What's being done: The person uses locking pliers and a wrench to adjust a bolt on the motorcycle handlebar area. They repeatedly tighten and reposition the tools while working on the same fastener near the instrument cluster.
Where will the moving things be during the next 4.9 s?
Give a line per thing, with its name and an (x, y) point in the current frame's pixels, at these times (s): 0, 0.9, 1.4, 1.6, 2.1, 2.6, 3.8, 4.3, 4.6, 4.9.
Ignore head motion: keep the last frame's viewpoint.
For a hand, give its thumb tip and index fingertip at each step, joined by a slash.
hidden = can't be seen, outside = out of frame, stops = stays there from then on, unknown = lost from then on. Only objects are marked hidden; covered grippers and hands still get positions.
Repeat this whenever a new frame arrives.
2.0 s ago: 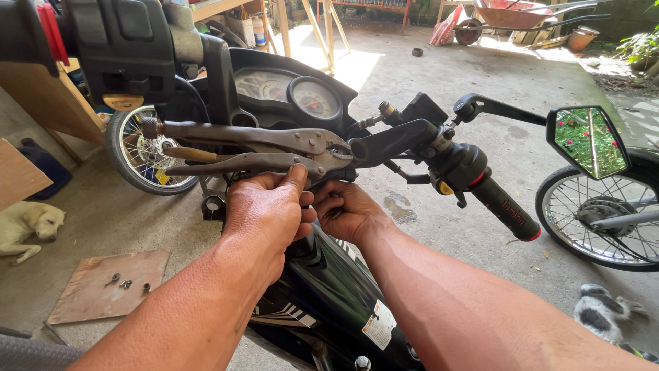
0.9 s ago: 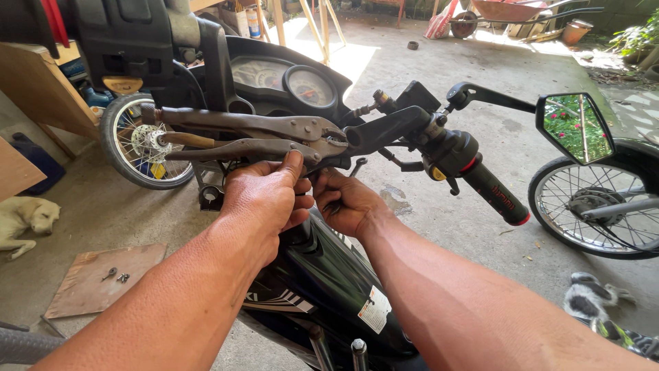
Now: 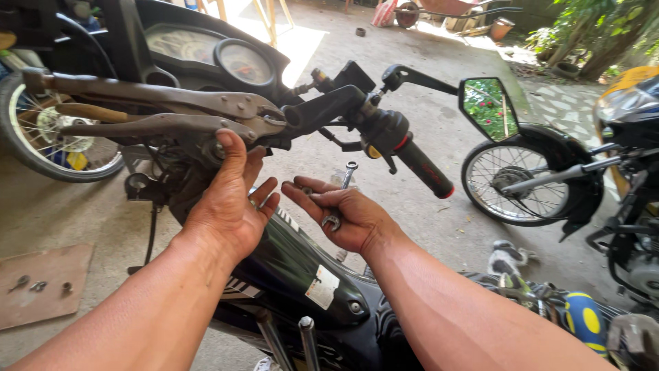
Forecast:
rusty locking pliers: (175, 113) (183, 115) (170, 116) (168, 116) (157, 116) (162, 115) (164, 133) (179, 161) (201, 175) (199, 173)
small combination wrench: (342, 190) (374, 220) (326, 171) (324, 177) (322, 175) (328, 175) (324, 182) (315, 171) (319, 171) (320, 168)
small metal nut: (307, 191) (335, 223) (293, 162) (287, 166) (283, 164) (289, 164) (283, 170) (272, 158) (277, 158) (278, 160)
left hand: (223, 138)/(259, 150) (219, 137)/(260, 134) (211, 138)/(250, 134) (210, 142)/(248, 134) (206, 144)/(244, 135) (213, 142)/(254, 150) (214, 152)/(252, 148) (227, 170)/(247, 162) (215, 181)/(241, 176) (170, 163)/(231, 171)
right hand: (317, 195)/(295, 181) (345, 219)/(322, 212) (300, 157)/(286, 156) (295, 165)/(283, 162) (295, 162)/(284, 161) (299, 166)/(288, 158) (295, 170)/(284, 166) (287, 160)/(273, 158) (291, 159)/(280, 156) (291, 162)/(279, 161)

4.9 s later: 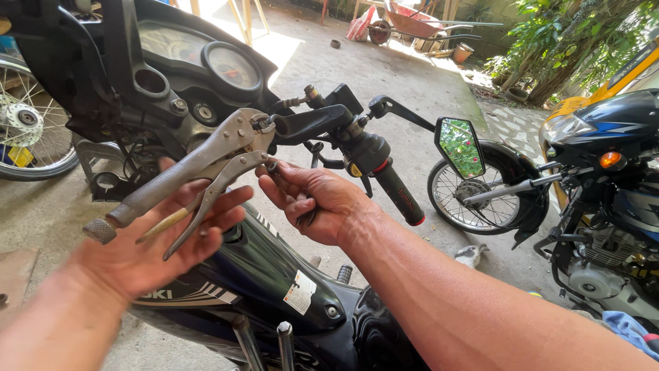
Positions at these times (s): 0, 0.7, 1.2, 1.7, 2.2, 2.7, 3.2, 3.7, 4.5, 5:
rusty locking pliers: (196, 173) (203, 166) (205, 161) (204, 161) (209, 161) (215, 163) (213, 166) (216, 167) (218, 167) (231, 149)
small combination wrench: (312, 173) (268, 196) (226, 181) (219, 175) (221, 180) (216, 185) (213, 183) (215, 188) (221, 192) (254, 230)
left hand: (167, 162)/(228, 173) (225, 152)/(210, 189) (216, 142)/(198, 182) (213, 140)/(194, 181) (218, 139)/(201, 188) (210, 146)/(205, 169) (207, 157)/(218, 177) (214, 162)/(207, 189) (216, 163)/(220, 191) (220, 159)/(227, 159)
right hand: (284, 166)/(271, 164) (240, 184)/(220, 201) (161, 196)/(163, 226) (139, 200)/(153, 232) (152, 199)/(175, 237) (152, 204)/(168, 245) (147, 218)/(167, 258) (161, 233)/(172, 264) (166, 236)/(192, 275) (231, 268)/(234, 281)

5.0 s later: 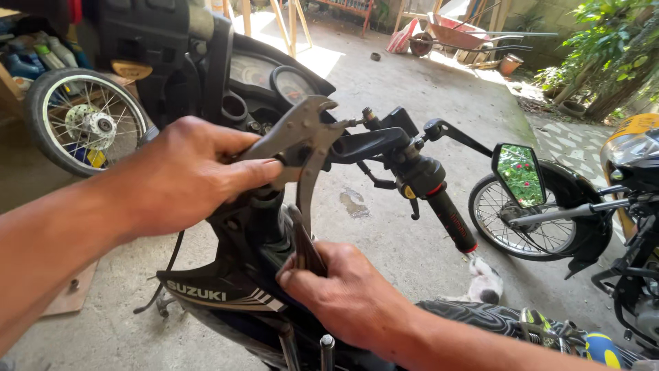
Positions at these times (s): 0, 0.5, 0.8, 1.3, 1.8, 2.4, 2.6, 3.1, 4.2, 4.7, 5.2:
rusty locking pliers: (291, 165) (378, 215) (467, 242) (550, 314) (579, 351) (573, 352) (572, 353) (582, 353) outside outside outside
small combination wrench: (307, 242) (394, 264) (506, 267) (643, 348) outside outside outside outside outside outside outside
left hand: (283, 174)/(286, 173) (360, 224)/(358, 232) (464, 248)/(448, 252) (547, 314)/(528, 322) (575, 352)/(559, 364) (570, 351)/(551, 367) (571, 353)/(548, 368) (577, 359)/(552, 361) outside outside outside
right hand: (285, 278)/(286, 290) (363, 270)/(358, 293) (489, 264)/(457, 292) (615, 364)/(596, 350) outside outside outside outside outside outside outside

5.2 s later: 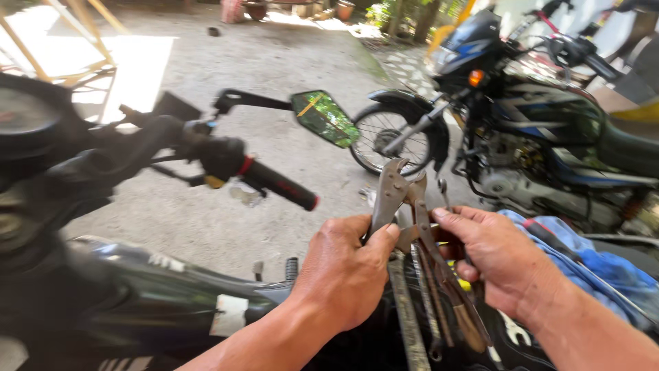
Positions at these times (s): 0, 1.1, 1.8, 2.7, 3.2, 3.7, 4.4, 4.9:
rusty locking pliers: (404, 227) (10, 310) outside outside outside outside outside outside
small combination wrench: (446, 201) (84, 252) outside outside outside outside outside outside
black throttle handlebar with mirror: (219, 157) (219, 157) (219, 157) (86, 158) (22, 159) (22, 167) stops
left hand: (393, 227)/(383, 253) outside/(5, 366) outside outside outside outside outside outside
right hand: (441, 215)/(430, 225) (52, 277)/(61, 280) outside outside outside outside outside outside

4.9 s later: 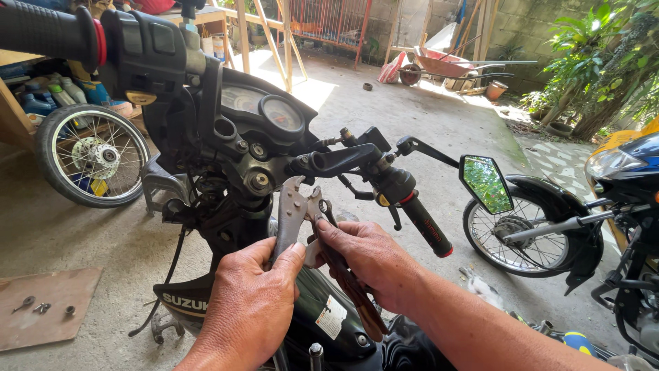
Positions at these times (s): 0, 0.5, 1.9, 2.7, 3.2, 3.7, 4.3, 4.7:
rusty locking pliers: (306, 235) (299, 216) (270, 200) stops
small combination wrench: (333, 220) (319, 194) (301, 183) stops
left hand: (305, 242)/(306, 267) (317, 229)/(314, 240) (262, 213)/(270, 238) (263, 213)/(275, 238) (265, 213)/(275, 237) (265, 209)/(277, 231) (266, 207)/(281, 229) (269, 206)/(280, 227)
right hand: (320, 221)/(314, 253) (295, 188)/(307, 237) (274, 186)/(275, 211) (270, 192)/(274, 217) (270, 192)/(271, 217) (268, 191)/(267, 216) stops

